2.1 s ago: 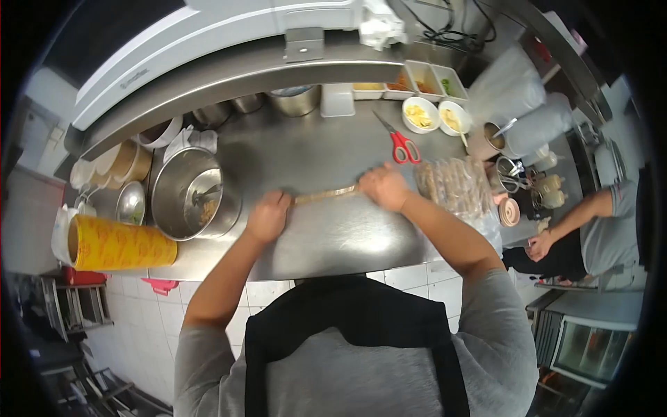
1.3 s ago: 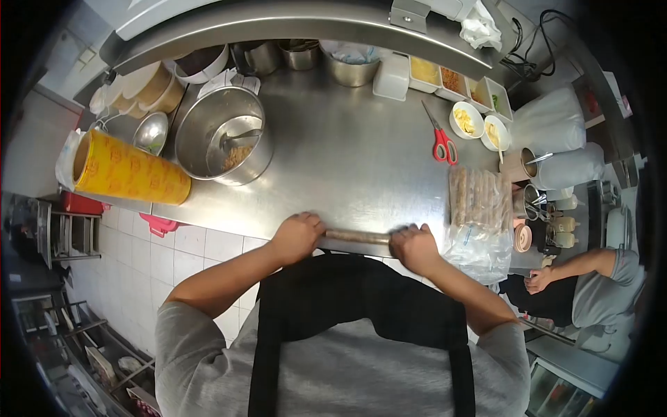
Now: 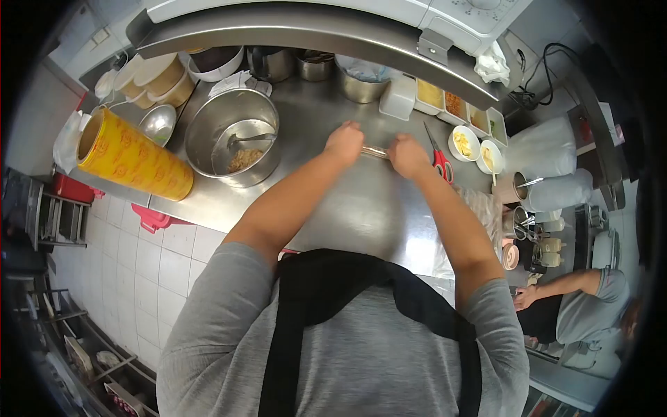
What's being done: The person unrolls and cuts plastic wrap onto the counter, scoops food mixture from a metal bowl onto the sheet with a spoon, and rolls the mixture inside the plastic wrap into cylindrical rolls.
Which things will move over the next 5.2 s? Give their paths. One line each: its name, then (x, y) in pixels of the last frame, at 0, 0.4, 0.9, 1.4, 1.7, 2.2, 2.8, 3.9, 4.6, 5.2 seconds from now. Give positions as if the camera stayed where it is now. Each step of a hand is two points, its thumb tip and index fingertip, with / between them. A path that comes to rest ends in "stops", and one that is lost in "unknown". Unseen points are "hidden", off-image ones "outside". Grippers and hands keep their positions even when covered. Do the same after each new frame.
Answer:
plastic-wrapped food roll: (375, 152) (376, 153) (377, 140) (392, 124) (394, 123) (391, 124) (387, 119) stops
yellow roll of plastic wrap: (133, 157) (133, 157) (133, 157) (133, 157) (133, 157) (133, 157) (133, 157) (133, 157) (137, 201) (346, 219)
left hand: (356, 142)/(356, 141) (359, 147)/(359, 146) (361, 134)/(367, 129) (380, 120)/(384, 116) (380, 133)/(386, 115) (377, 137)/(380, 115) (370, 115)/(370, 112) (290, 194)/(301, 181) (92, 211)/(86, 226) (271, 228)/(271, 221)
right hand: (391, 151)/(395, 151) (389, 160)/(392, 153) (390, 145)/(390, 137) (408, 128)/(407, 121) (407, 135)/(407, 119) (404, 140)/(406, 120) (407, 124)/(408, 120) (411, 134)/(409, 118) (254, 229)/(251, 233) (430, 226)/(413, 223)

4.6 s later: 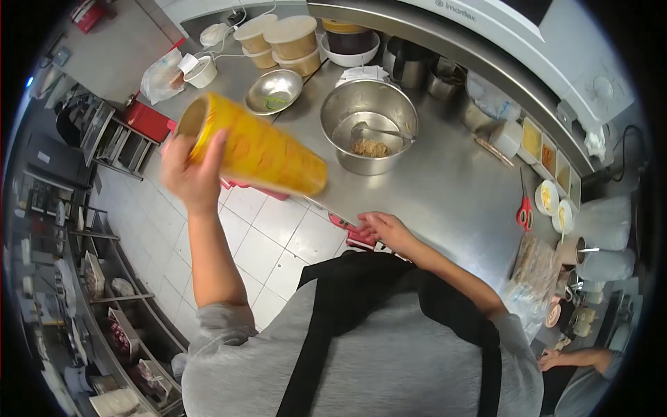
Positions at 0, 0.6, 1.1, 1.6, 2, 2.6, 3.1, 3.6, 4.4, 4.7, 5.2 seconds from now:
yellow roll of plastic wrap: (253, 148) (439, 235) (443, 236) (439, 249) (429, 259) (428, 255) (432, 259) (440, 260) stops
clear plastic wrap sheet: hidden hidden hidden hidden hidden hidden hidden (479, 210) (453, 203) (446, 200) (454, 203)
left hand: (222, 133)/(203, 147) (388, 220)/(388, 214) (449, 213)/(453, 206) (439, 229)/(441, 226) (404, 247)/(408, 244) (418, 233)/(419, 230) (420, 223)/(422, 222) (472, 153)/(471, 151) (443, 154)/(442, 150) (437, 147)/(438, 142) (455, 193)/(469, 168)
right hand: (367, 216)/(357, 219) (512, 261)/(497, 255) (468, 243)/(480, 232) (486, 258)/(491, 251) (491, 296)/(497, 294) (471, 294)/(487, 281) (493, 303)/(500, 301) (549, 235)/(550, 234) (510, 204)/(506, 204) (461, 193)/(458, 173) (481, 209)/(487, 184)

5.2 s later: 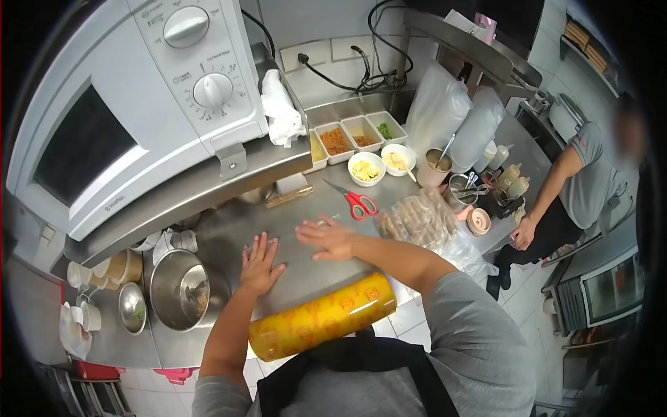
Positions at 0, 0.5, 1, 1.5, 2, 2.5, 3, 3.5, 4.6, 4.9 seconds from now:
yellow roll of plastic wrap: (323, 318) (323, 318) (330, 332) (335, 335) (343, 348) (343, 347) (344, 350) (347, 353) (204, 412) (137, 362)
red-handled scissors: (354, 201) (354, 201) (354, 201) (348, 199) (357, 213) (435, 312) (420, 312) (408, 310) (323, 342) (367, 226)
clear plastic wrap sheet: (307, 259) (310, 272) stops
left hand: (283, 267)/(275, 239) (246, 333)/(234, 324) (272, 350)/(269, 345) (280, 360)/(275, 353) (292, 370)/(290, 363) (299, 374)/(294, 365) (296, 376)/(294, 366) (297, 378)/(293, 367) outside/(174, 408) (106, 364)/(89, 352)
right hand: (313, 256)/(298, 234) (394, 249)/(395, 252) (401, 278)/(396, 273) (357, 204)/(361, 199) (363, 215)/(368, 212) (442, 324)/(438, 313) (430, 324)/(434, 312) (420, 321)/(421, 309) (329, 352)/(329, 339) (368, 230)/(373, 223)

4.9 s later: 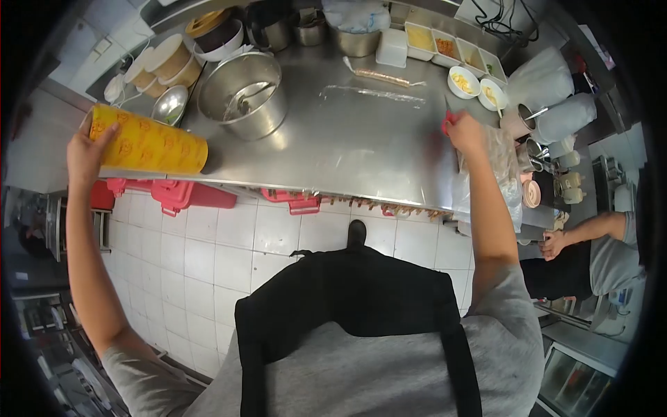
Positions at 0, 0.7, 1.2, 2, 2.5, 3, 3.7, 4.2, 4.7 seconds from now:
plastic-wrapped food roll: (382, 77) (382, 77) (383, 78) (382, 77) (386, 78) (389, 70) (391, 63) (392, 62) (383, 57)
yellow roll of plastic wrap: (148, 144) (167, 105) (160, 103) stops
red-handled scissors: (448, 121) (445, 97) stops
left hand: (113, 127)/(100, 118) (142, 74)/(128, 64) (348, 82)/(342, 71) (364, 64)/(363, 61) (372, 73)/(370, 64) (366, 63)/(364, 60) (374, 66)/(376, 58) (373, 68)/(376, 57) (368, 120)/(368, 88)
right hand: (450, 123)/(455, 120) (418, 92)/(419, 95) (405, 88)/(409, 77) (402, 83)/(401, 74) (403, 83)/(401, 75) (408, 64)/(412, 61) (408, 72)/(411, 65) (410, 74)/(410, 63) (398, 62)/(397, 50)

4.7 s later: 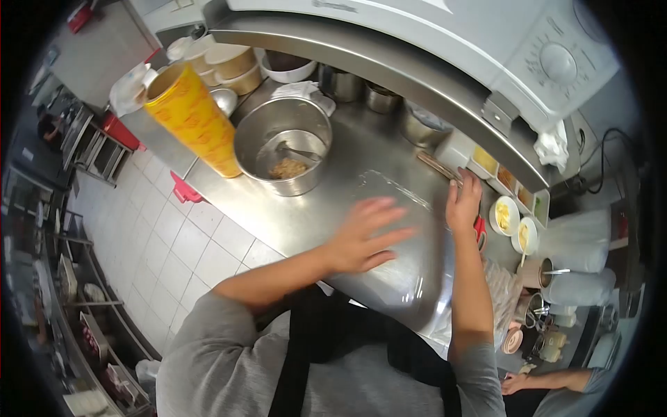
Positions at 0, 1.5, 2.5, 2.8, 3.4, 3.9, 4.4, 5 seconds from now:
large metal mixing bowl: (283, 145) (305, 169) (305, 168) (307, 167) (308, 167) (307, 161) (295, 141) (294, 142)
metal spoon: (298, 152) (276, 180) (287, 200) (296, 194) (291, 185) (283, 177) (419, 284) (400, 274)
portion of brown food mixture: (288, 168) (287, 174) (273, 177) (286, 172) (288, 169) (272, 165) (404, 251) (369, 258)
left hand: (389, 251)/(405, 226) (255, 168)/(258, 137) (256, 152)/(258, 133) (259, 152)/(263, 132) (259, 153)/(265, 133) (254, 147)/(262, 130) (254, 130)/(257, 120) (296, 231)/(291, 207)
right hand: (453, 182)/(458, 168) (277, 209)/(280, 202) (294, 225)/(292, 218) (301, 226)/(303, 224) (293, 209)/(295, 207) (286, 190)/(281, 179) (406, 331)/(413, 309) (408, 308)/(405, 291)

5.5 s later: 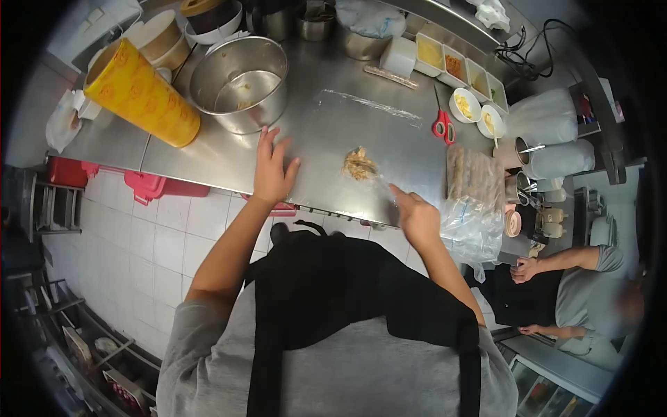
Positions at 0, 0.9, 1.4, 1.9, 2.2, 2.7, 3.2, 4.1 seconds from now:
large metal mixing bowl: (240, 83) (240, 83) (240, 83) (240, 83) (244, 84) (269, 98) (275, 102) (286, 102)
metal spoon: (379, 177) (395, 177) (394, 182) (396, 174) (333, 104) (236, 118) (260, 139) (268, 132)
right hand: (403, 206)/(395, 188) (414, 201)/(409, 189) (409, 201)/(403, 190) (409, 190)/(406, 177) (375, 148)/(360, 118) (260, 140)/(262, 135) (281, 164)/(282, 161) (289, 158)/(287, 157)

